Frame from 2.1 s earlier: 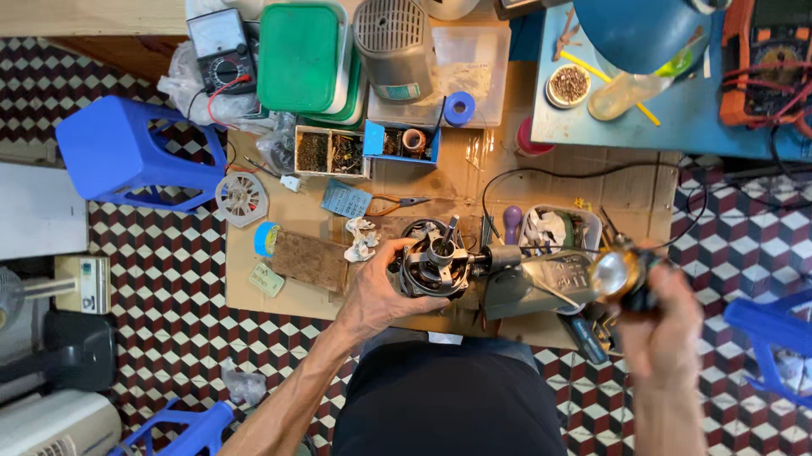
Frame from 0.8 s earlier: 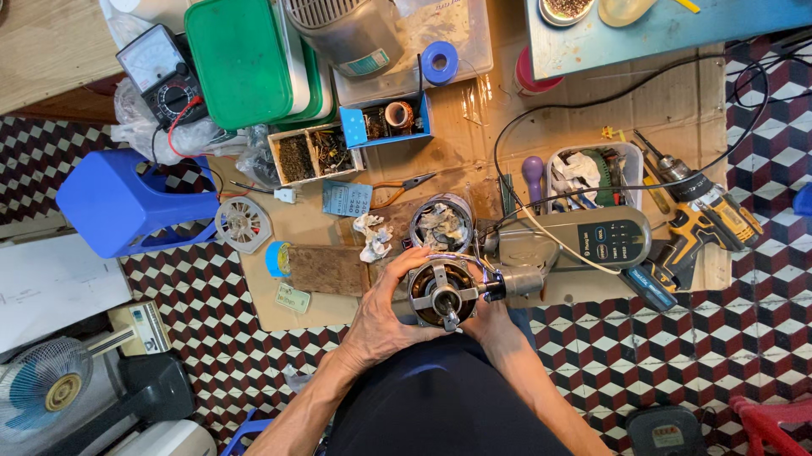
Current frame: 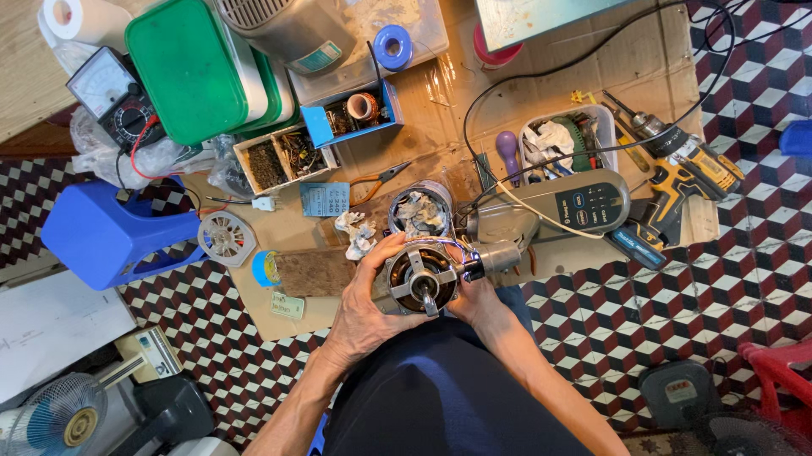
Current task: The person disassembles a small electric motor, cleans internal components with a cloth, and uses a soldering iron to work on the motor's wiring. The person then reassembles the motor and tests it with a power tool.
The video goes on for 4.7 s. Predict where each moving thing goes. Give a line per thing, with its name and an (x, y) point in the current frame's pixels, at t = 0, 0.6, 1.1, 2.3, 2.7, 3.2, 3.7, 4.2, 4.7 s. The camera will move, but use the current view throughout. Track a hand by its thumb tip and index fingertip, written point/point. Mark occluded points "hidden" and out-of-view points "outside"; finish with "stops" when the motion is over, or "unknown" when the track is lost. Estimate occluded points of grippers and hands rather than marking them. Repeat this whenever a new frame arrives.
electric fan motor with attached control housing: (421, 279) (424, 277) (421, 281) (429, 282) (428, 280) (421, 277) (429, 279) (437, 263) (436, 253)
black and gold headlamp flashlight: hidden hidden hidden hidden (509, 304) (483, 267) (471, 197) (540, 300) hidden
left hand: (432, 318)/(402, 246) (433, 319)/(403, 242) (429, 324)/(401, 249) (435, 325)/(406, 251) (432, 325)/(407, 250) (432, 318)/(402, 244) (435, 315)/(405, 243) (445, 304)/(413, 227) (445, 291)/(413, 221)
right hand: (442, 234)/(415, 236) (442, 236)/(417, 237) (442, 239)/(422, 239) (443, 235)/(413, 238) (515, 293)/(522, 278) (465, 274)/(483, 225) (464, 197)/(478, 158) (564, 274)/(543, 268) (460, 195)/(446, 186)

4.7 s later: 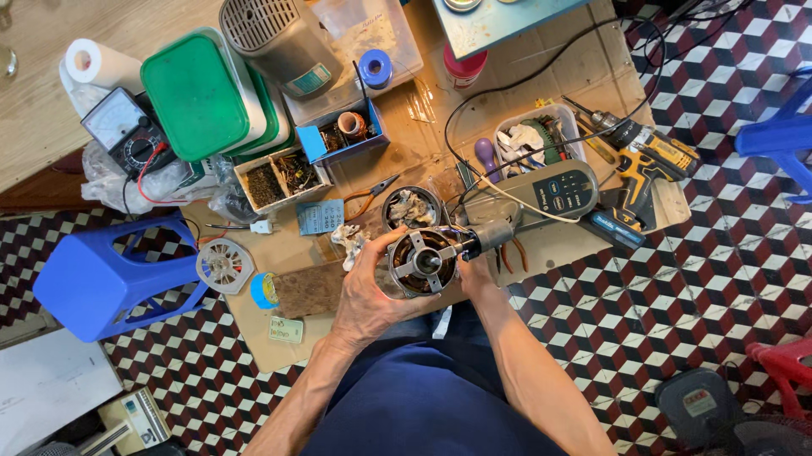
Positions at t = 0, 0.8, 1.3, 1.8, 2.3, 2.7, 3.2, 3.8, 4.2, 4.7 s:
electric fan motor with attached control housing: (424, 261) (431, 261) (435, 248) (415, 255) (412, 255) (413, 257) (412, 259) (414, 264) (416, 265) (422, 261)
left hand: (435, 297)/(400, 232) (450, 298)/(407, 235) (451, 283)/(404, 227) (427, 289)/(378, 242) (422, 290)/(373, 245) (424, 289)/(377, 247) (426, 293)/(378, 250) (431, 297)/(381, 256) (430, 297)/(380, 257) (436, 295)/(381, 253)
right hand: (443, 213)/(430, 206) (456, 269)/(475, 238) (503, 234)/(468, 195) (478, 220)/(435, 203) (471, 222)/(430, 204) (473, 224)/(431, 207) (473, 225)/(430, 208) (477, 223)/(430, 212) stops

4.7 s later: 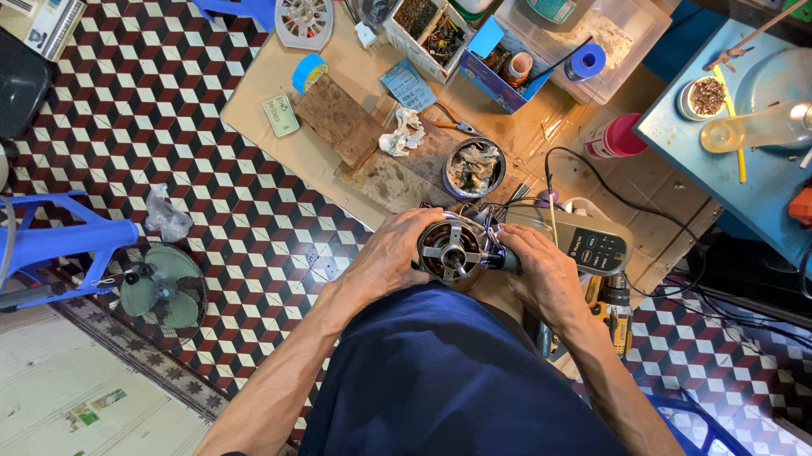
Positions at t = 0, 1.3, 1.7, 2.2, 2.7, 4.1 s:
electric fan motor with attached control housing: (450, 251) (462, 246) (463, 241) stops
left hand: (429, 280)/(443, 215) (438, 281)/(454, 213) (438, 274)/(455, 207) (438, 271)/(455, 204) (442, 267)/(454, 206) (436, 272)/(454, 206)

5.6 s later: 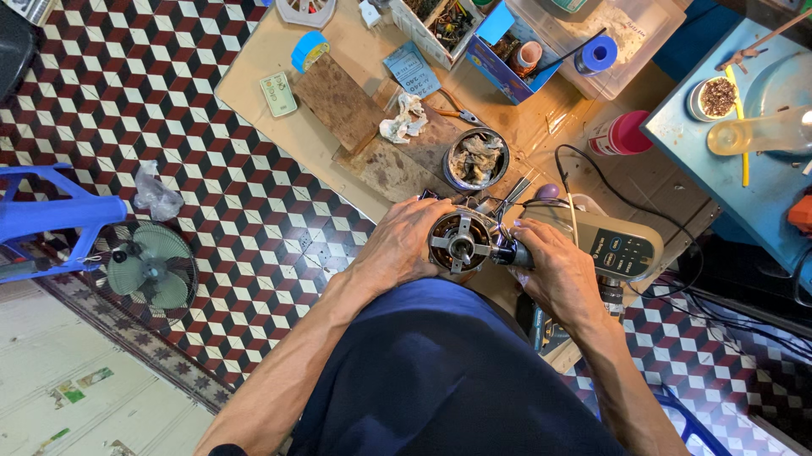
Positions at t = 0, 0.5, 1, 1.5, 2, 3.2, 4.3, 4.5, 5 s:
electric fan motor with attached control housing: (459, 242) (459, 243) (458, 243) (451, 247) (447, 251) (447, 255) (437, 255) stops
left hand: (436, 272)/(452, 205) (433, 272)/(453, 207) (432, 272)/(452, 208) (432, 275)/(445, 211) (425, 278)/(436, 214) (429, 285)/(439, 218) (420, 283)/(431, 218) (424, 284)/(433, 220) (426, 289)/(434, 222)
right hand: (513, 272)/(513, 230) (513, 272)/(513, 231) (511, 272)/(513, 231) (513, 271)/(508, 233) (516, 280)/(500, 231) (515, 290)/(501, 235) (506, 288)/(495, 238) stops

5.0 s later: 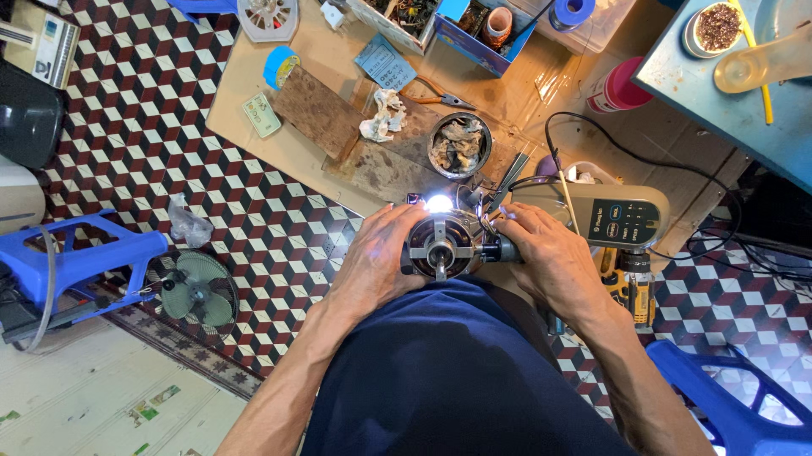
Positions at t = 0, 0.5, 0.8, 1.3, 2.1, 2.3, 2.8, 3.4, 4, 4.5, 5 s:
electric fan motor with attached control housing: (440, 247) (443, 251) (442, 251) (441, 251) (449, 239) (451, 231) (451, 226) (437, 234) (424, 198) (475, 178) (527, 190)
clear plastic tub of tools: (587, 174) (587, 174) (587, 174) (587, 174) (587, 174) (587, 174) (587, 174) (587, 174) (587, 174) (587, 174) (641, 253)
left hand: (430, 280)/(426, 210) (429, 283)/(429, 216) (429, 285)/(428, 217) (430, 284)/(425, 215) (431, 271)/(433, 200) (429, 265)/(435, 193) (426, 264)/(408, 186) (412, 188)/(455, 211) (408, 187)/(429, 183) (472, 181)/(482, 148) (532, 189)/(532, 177)
right hand: (514, 265)/(496, 218) (502, 275)/(500, 226) (497, 276)/(498, 228) (496, 275)/(498, 226) (522, 264)/(506, 211) (524, 254)/(509, 205) (526, 252)/(506, 196) (527, 241)/(495, 202) (507, 199)/(477, 167) (529, 212)/(531, 171) (554, 262)/(603, 262)

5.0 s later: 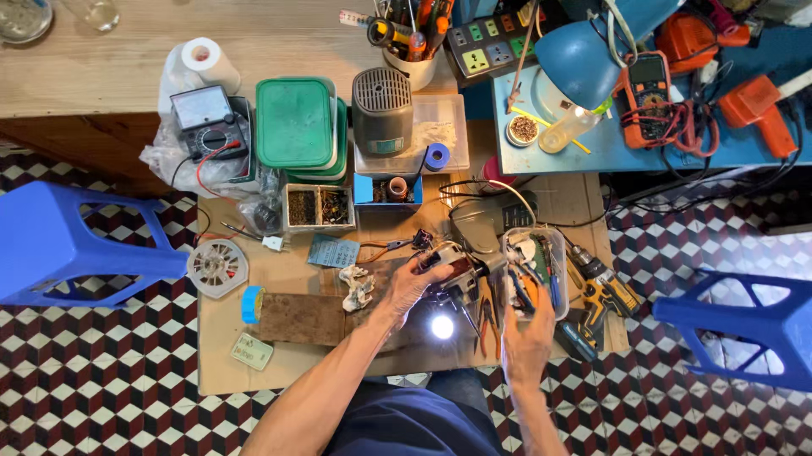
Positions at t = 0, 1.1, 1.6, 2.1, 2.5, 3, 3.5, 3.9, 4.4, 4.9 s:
electric fan motor with attached control housing: (448, 270) (459, 284) (461, 286) (458, 287) (451, 288) (438, 295) (425, 299) (419, 302) (431, 297) (439, 292)
black and gold headlamp flashlight: (441, 326) (490, 377) (573, 386) (565, 383) (576, 372) (587, 328) (549, 269) stops
clear plastic tub of tools: (534, 271) (551, 290) stops
left hand: (450, 269)/(445, 258) (457, 277)/(456, 268) (458, 276)/(457, 265) (456, 280)/(452, 268) (447, 284)/(446, 272) (432, 292)/(429, 282) (426, 295)/(421, 285) (422, 301)/(417, 289) (433, 293)/(430, 280) (437, 287)/(435, 278)
right hand: (502, 305)/(530, 283) (496, 371)/(498, 363) (594, 388)/(561, 365) (561, 378)/(559, 365) (543, 364)/(568, 358) (554, 327)/(588, 326) (537, 293)/(551, 284) (475, 343)/(469, 347) (458, 355)/(442, 365) (459, 354)/(467, 354)

